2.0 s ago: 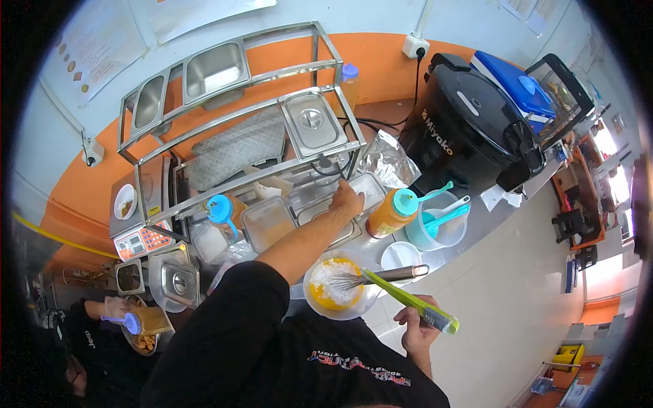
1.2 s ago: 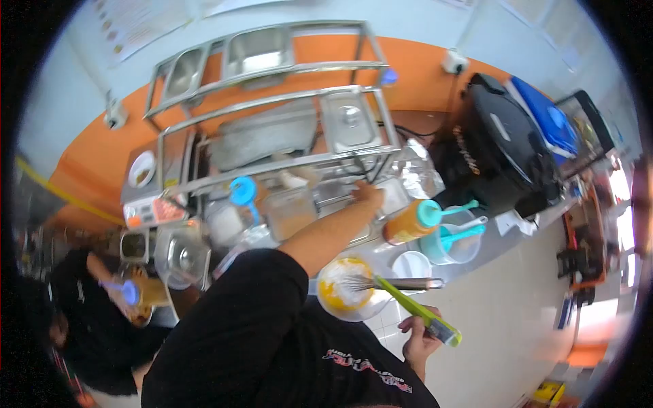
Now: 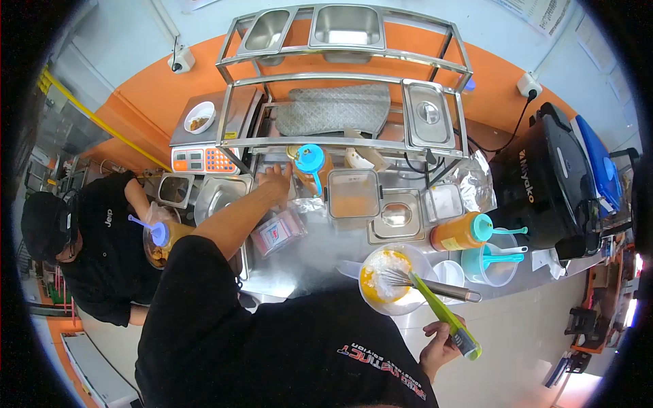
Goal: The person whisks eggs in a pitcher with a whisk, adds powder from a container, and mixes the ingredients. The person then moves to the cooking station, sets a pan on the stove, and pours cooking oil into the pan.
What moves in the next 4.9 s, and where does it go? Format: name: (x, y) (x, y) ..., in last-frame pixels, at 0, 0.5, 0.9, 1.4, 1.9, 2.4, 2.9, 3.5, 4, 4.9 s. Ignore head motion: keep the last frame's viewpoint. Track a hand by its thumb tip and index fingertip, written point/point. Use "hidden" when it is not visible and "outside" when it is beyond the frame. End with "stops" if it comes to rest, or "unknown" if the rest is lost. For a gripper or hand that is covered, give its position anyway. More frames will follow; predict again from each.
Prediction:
green measuring spoon: (447, 317) (445, 315) (445, 316) (443, 315) (441, 314) (443, 317) (442, 317) (440, 313) (447, 316) (457, 308)
clear square container of white powder: (276, 184) (280, 193) (286, 202) (317, 247) (318, 252) (318, 256) (321, 257) (299, 263) (381, 274) (380, 239)
clear square container lid: (276, 182) (280, 191) (286, 200) (317, 246) (317, 251) (311, 224) (310, 215) stops
left hand: (282, 211)/(285, 163) (270, 211)/(288, 168) (276, 224)/(300, 179) (309, 268)/(329, 224) (323, 272)/(328, 224) (321, 223)/(314, 220) (316, 272)/(321, 233) (293, 286)/(297, 244) (369, 304)/(381, 252) (380, 271)/(375, 222)
right hand: (443, 321)/(447, 314) (444, 318)/(446, 312) (441, 320)/(444, 314) (440, 320)/(442, 313) (441, 320)/(442, 313) (441, 321)/(444, 315) (438, 321)/(442, 314) (446, 319)/(449, 312) (447, 323)/(456, 320) (467, 317)/(465, 310)

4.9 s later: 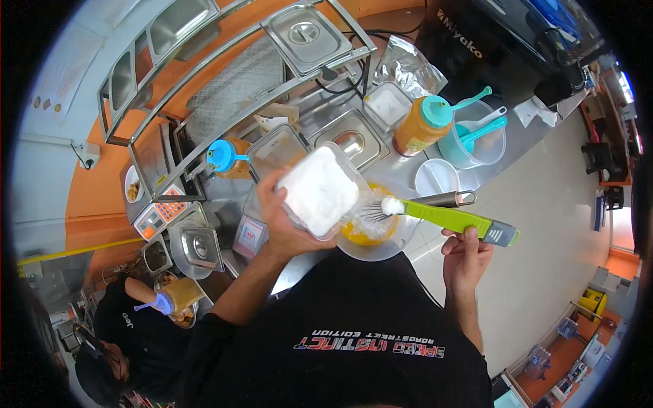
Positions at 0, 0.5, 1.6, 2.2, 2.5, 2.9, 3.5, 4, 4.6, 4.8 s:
green measuring spoon: (452, 219) (452, 219) (410, 255) (456, 244) (423, 226) (418, 220) (432, 242) (448, 258) (464, 232) (479, 242)
clear square container of white powder: (321, 191) (323, 189) (331, 193) (341, 202) (355, 215) (347, 205) (315, 189) (324, 194) (344, 206) (346, 211)
left hand: (341, 224)/(284, 187) (342, 224)/(280, 183) (351, 240)/(287, 189) (356, 250)/(303, 182) (365, 251)/(322, 192) (359, 247)/(311, 193) (341, 235)/(267, 189) (347, 239)/(275, 191) (359, 254)/(300, 196) (359, 253)/(307, 200)
right hand: (470, 225)/(464, 217) (462, 224)/(464, 223) (423, 253)/(420, 249) (469, 255)/(479, 248) (426, 236)/(436, 228) (439, 225)/(433, 214) (440, 248)/(444, 245) (446, 258)/(447, 258) (470, 243)/(480, 241) (495, 252)/(501, 251)

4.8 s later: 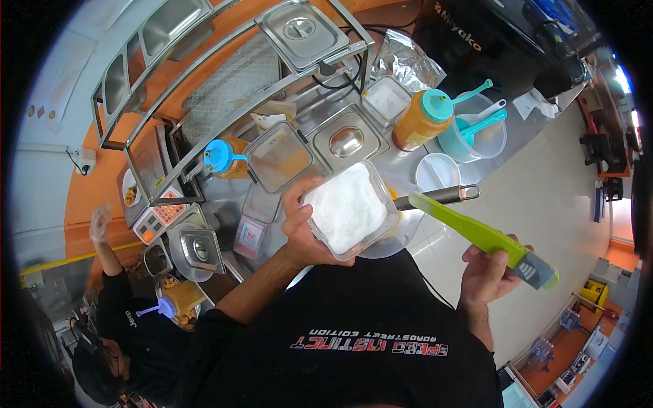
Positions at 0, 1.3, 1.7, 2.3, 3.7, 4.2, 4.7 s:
green measuring spoon: (485, 238) (439, 260) (436, 260) (447, 249) (452, 245) (525, 173) (374, 101)
clear square container of white powder: (349, 209) (274, 240) (290, 238) (296, 230) (294, 237) (296, 234) (294, 229)
clear square container lid: (261, 202) (261, 202) (261, 202) (261, 202) (291, 235) (294, 232) (292, 228)
left hand: (363, 251)/(308, 199) (294, 261)/(246, 239) (302, 253)/(268, 236) (268, 212)/(234, 199) (305, 250)/(265, 231) (309, 250)/(275, 234) (304, 245)/(273, 222)
right hand: (501, 248)/(506, 246) (438, 256)/(444, 259) (420, 267)/(435, 260) (433, 258)/(446, 251) (448, 254)/(459, 249) (529, 194)/(538, 180) (379, 86)/(380, 85)

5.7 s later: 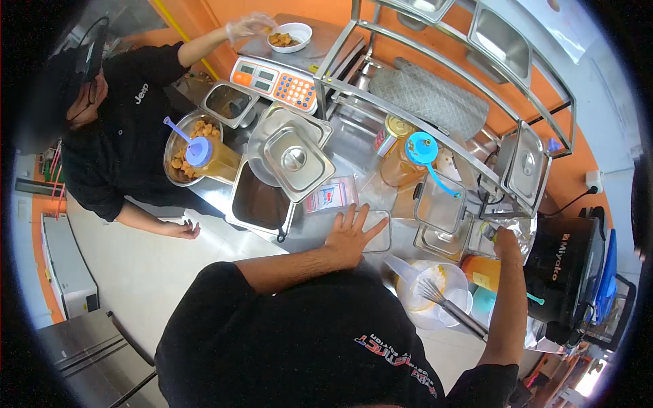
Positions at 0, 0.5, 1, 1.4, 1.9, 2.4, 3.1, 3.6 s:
clear square container of white powder: (372, 233) (375, 233) (370, 228) (370, 228) (370, 228) (373, 232) (384, 241) (384, 241)
clear square container lid: (372, 232) (375, 232) (371, 227) (371, 227) (371, 227) (374, 231) (385, 240) (385, 240)
clear plastic pitcher with eggs: (431, 293) (431, 293) (431, 293) (434, 299) (430, 303) stops
left hand: (362, 254)/(384, 217) (370, 254)/(390, 219) (382, 275)/(410, 232) (402, 298)/(407, 274) (400, 272)/(408, 245) (366, 256)/(393, 228) (381, 268)/(413, 236) (405, 314)/(396, 300)
right hand: (501, 239)/(501, 231) (503, 241)/(507, 233) (492, 379)/(491, 374) (446, 339)/(465, 324) (445, 330)/(465, 321) (441, 330)/(465, 322) (443, 329)/(465, 320) (442, 343)/(456, 333)

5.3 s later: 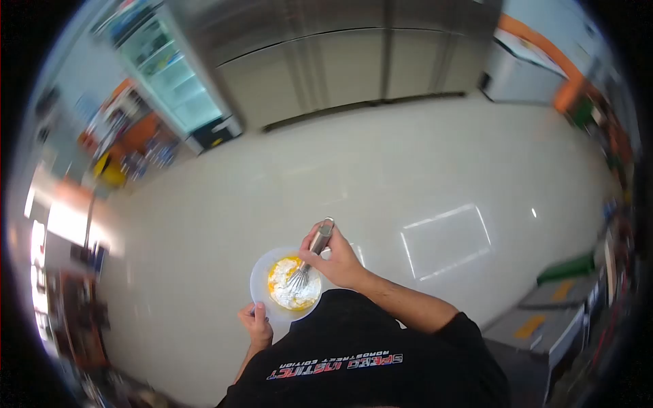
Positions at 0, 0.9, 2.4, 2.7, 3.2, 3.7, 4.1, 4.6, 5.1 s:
clear plastic pitcher with eggs: (287, 284) (370, 258) (590, 140) (597, 144) (615, 154) (622, 165) (626, 169) (632, 183) (635, 194)
metal whisk: (311, 255) (425, 282) (604, 137) (610, 139) (623, 156) (630, 166) (631, 171) (636, 184) hidden
left hand: (259, 300)/(266, 312) (343, 237)/(329, 247) (585, 127)/(581, 128) (593, 134)/(591, 136) (612, 147)/(610, 147) (620, 158)/(619, 158) (625, 163)/(623, 162) (631, 178)/(630, 177) (635, 189)/(633, 187)
right hand: (303, 248)/(308, 234) (457, 251)/(440, 275) (608, 130)/(607, 135) (613, 133)/(612, 137) (627, 154)/(625, 155) (633, 164)/(632, 165) (634, 169)/(634, 169) unknown

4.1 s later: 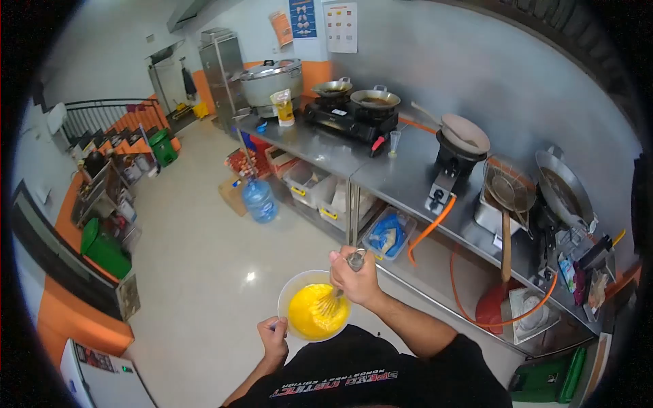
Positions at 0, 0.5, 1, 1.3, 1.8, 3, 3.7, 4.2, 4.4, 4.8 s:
clear plastic pitcher with eggs: (314, 306) (315, 187) (314, 136) (320, 127) (327, 124) stops
metal whisk: (341, 283) (332, 167) (325, 120) (324, 114) (333, 115) (338, 120) stops
small steel wok with slotted turner: (332, 89) (332, 89) (332, 89) (332, 89) (332, 89) (333, 88) (332, 89) (335, 79) (344, 71) (413, 79)
beige frying pan with spatula: (464, 135) (464, 135) (464, 135) (464, 135) (464, 135) (464, 135) (465, 134) (467, 128) (473, 124) (491, 138)
left hand: (284, 314)/(285, 331) (294, 184)/(289, 196) (298, 134)/(293, 142) (307, 124)/(303, 130) (312, 96)/(315, 100) (317, 89)/(320, 91) (317, 90)/(319, 91) (319, 80)/(322, 80) (325, 71)/(328, 72) (387, 75)/(391, 79)
right hand: (332, 252)/(343, 269) (336, 137)/(337, 148) (327, 101)/(328, 107) (327, 100)/(327, 105) (337, 103)/(338, 106) (361, 111)/(366, 116) (423, 101)/(422, 102) (421, 100)/(420, 100) (422, 98)/(421, 99) (422, 109)/(423, 112)

